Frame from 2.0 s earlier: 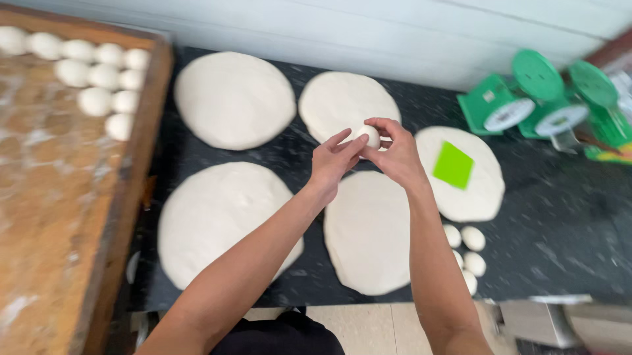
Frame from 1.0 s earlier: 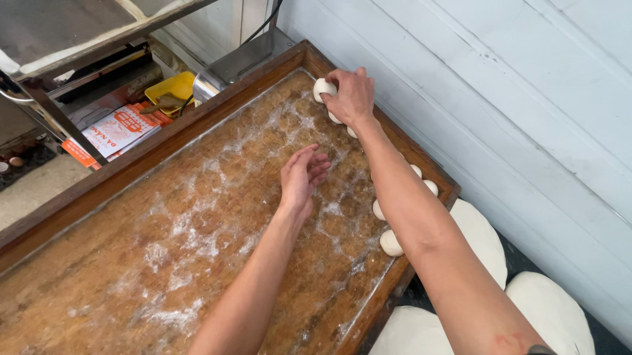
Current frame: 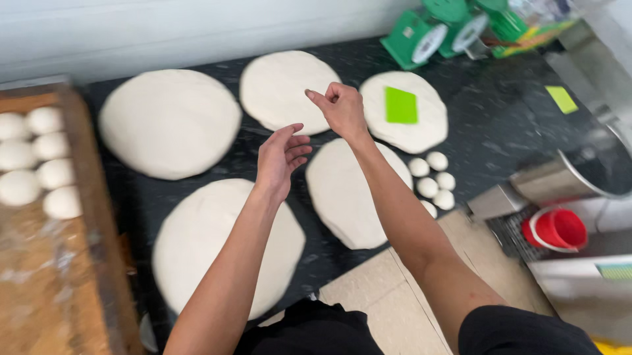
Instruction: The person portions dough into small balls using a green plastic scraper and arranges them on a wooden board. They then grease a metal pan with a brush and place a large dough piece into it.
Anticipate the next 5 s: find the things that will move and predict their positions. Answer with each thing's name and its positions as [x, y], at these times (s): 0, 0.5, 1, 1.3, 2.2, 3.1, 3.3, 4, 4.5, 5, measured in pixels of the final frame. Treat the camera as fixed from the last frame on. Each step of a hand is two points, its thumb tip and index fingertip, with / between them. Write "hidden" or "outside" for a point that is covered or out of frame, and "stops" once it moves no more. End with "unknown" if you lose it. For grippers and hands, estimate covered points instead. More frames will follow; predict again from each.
small dough ball: [436, 161] [427, 160] [407, 128] [291, 133] outside outside hidden hidden hidden hidden
small dough ball: [445, 180] [445, 180] [445, 180] [445, 180] [445, 180] [445, 180] [445, 180] [433, 191] [324, 158] outside
left hand: [290, 128]/[303, 126] [390, 154]/[396, 156] [373, 136]/[364, 134] [276, 125]/[268, 124] outside [73, 121]/[107, 120] [249, 133]/[261, 138] [402, 186]/[405, 187] [317, 151]/[314, 149] outside
right hand: [310, 93]/[333, 108] [413, 164]/[423, 162] [382, 141]/[386, 118] [278, 145]/[270, 114] outside [71, 75]/[85, 73] [262, 104]/[265, 101] [425, 194]/[430, 183] [317, 174]/[316, 144] [25, 241]/outside

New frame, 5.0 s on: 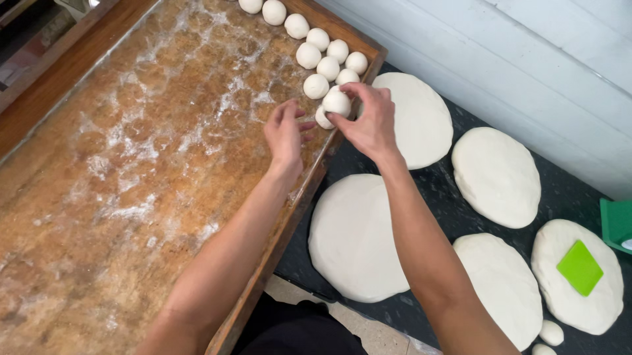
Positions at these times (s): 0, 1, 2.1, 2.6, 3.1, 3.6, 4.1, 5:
small dough ball: [337, 102] hidden [288, 108] stops
small dough ball: [551, 332] [551, 332] [491, 226] [319, 125] [300, 140] stops
small dough ball: [543, 350] [543, 350] [543, 350] [543, 350] [543, 350] [543, 350] [538, 345] [388, 190]
left hand: [292, 106]/[296, 101] [514, 238]/[512, 249] [504, 229]/[491, 216] [262, 118]/[272, 113] [284, 123]/[297, 122] [502, 256]/[498, 270] [544, 330]/[540, 331] [375, 178]/[376, 172]
right hand: [331, 118]/[343, 91] [539, 239]/[541, 235] [484, 239]/[502, 216] [316, 136]/[324, 105] [322, 132]/[329, 124] [526, 264]/[531, 257] [529, 350]/[542, 338] [379, 213]/[395, 179]

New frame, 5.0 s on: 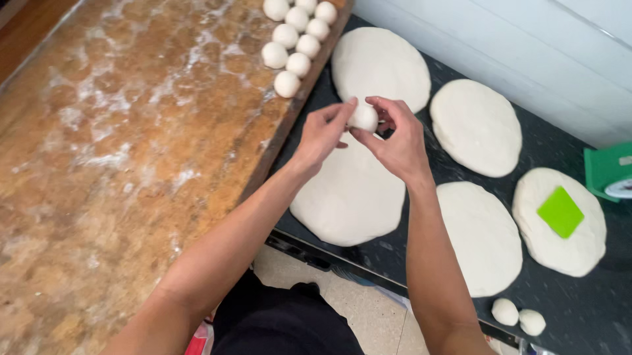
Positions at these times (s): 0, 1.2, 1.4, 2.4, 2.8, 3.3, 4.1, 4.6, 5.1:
small dough ball: [362, 116] [254, 100] stops
small dough ball: [531, 321] [531, 321] [523, 307] [454, 184] [290, 99] [235, 62] stops
small dough ball: [505, 312] [505, 312] [505, 312] [505, 312] [505, 312] [505, 312] [505, 312] [485, 301] [494, 285]
left hand: [349, 103]/[353, 103] [444, 179]/[448, 191] [499, 241]/[494, 246] [457, 181]/[449, 173] [283, 97]/[284, 87] [192, 85]/[201, 79] [332, 55]/[345, 49] [490, 264]/[493, 268] [485, 265]/[476, 262]
right hand: [353, 133]/[368, 100] [471, 189]/[473, 187] [519, 259]/[523, 255] [437, 203]/[465, 172] [284, 111]/[294, 80] [235, 71]/[239, 49] [393, 124]/[400, 109] [494, 295]/[509, 290] [485, 292]/[501, 274]

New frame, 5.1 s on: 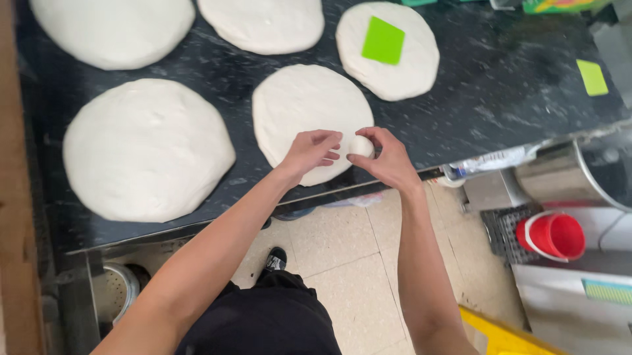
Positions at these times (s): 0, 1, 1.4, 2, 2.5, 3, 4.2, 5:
small dough ball: [360, 147] outside outside hidden hidden hidden hidden hidden
green plastic scraper: [383, 40] [383, 40] [383, 40] [383, 40] [383, 40] [380, 44] [572, 79] [572, 79]
left hand: [338, 135]/[339, 136] outside outside [380, 152]/[383, 162] [423, 99]/[412, 83] [383, 62]/[376, 45] [611, 134]/[604, 135] outside
right hand: [351, 159]/[359, 134] outside outside [405, 143]/[413, 175] [485, 149]/[484, 163] [446, 71]/[443, 74] [592, 125]/[578, 141] outside

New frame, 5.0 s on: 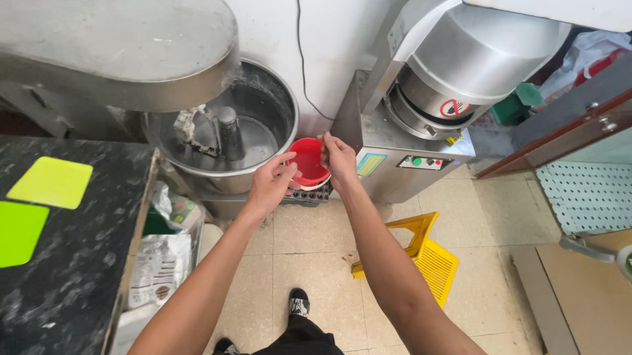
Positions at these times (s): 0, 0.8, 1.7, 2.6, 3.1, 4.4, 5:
round metal pan: [420, 118] [384, 118] [285, 157] outside outside outside outside
left hand: [293, 165]/[293, 153] [347, 155]/[350, 153] [243, 177]/[210, 166] outside outside outside outside
right hand: [327, 133]/[318, 139] [408, 127]/[402, 127] [328, 192]/[326, 190] [40, 301]/[52, 284] outside outside outside

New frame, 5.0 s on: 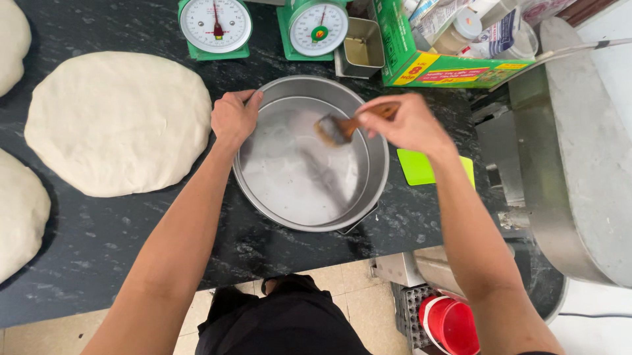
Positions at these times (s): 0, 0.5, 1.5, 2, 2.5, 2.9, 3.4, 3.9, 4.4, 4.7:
round metal pan: [310, 153] [318, 148] [318, 145] [320, 148] [300, 149] [298, 145] [298, 147] [303, 144] stops
wooden-handled brush: [354, 122] [369, 152] [357, 161] [371, 151] [385, 42] [377, 24] [391, 23] [355, 32] [51, 76] outside
left hand: [261, 93]/[255, 94] [266, 94]/[260, 94] [266, 91]/[261, 92] [271, 104]/[265, 95] [257, 91]/[250, 81] [257, 86]/[249, 77] [258, 86]/[249, 78] [176, 78]/[180, 78] outside outside
right hand: [363, 119]/[359, 115] [369, 149]/[371, 144] [361, 153]/[364, 157] [378, 142]/[380, 150] [399, 33]/[395, 51] [382, 8]/[387, 16] [391, 6]/[398, 12] [391, 9]/[383, 21] [87, 50]/[111, 58] [12, 56]/[23, 51]

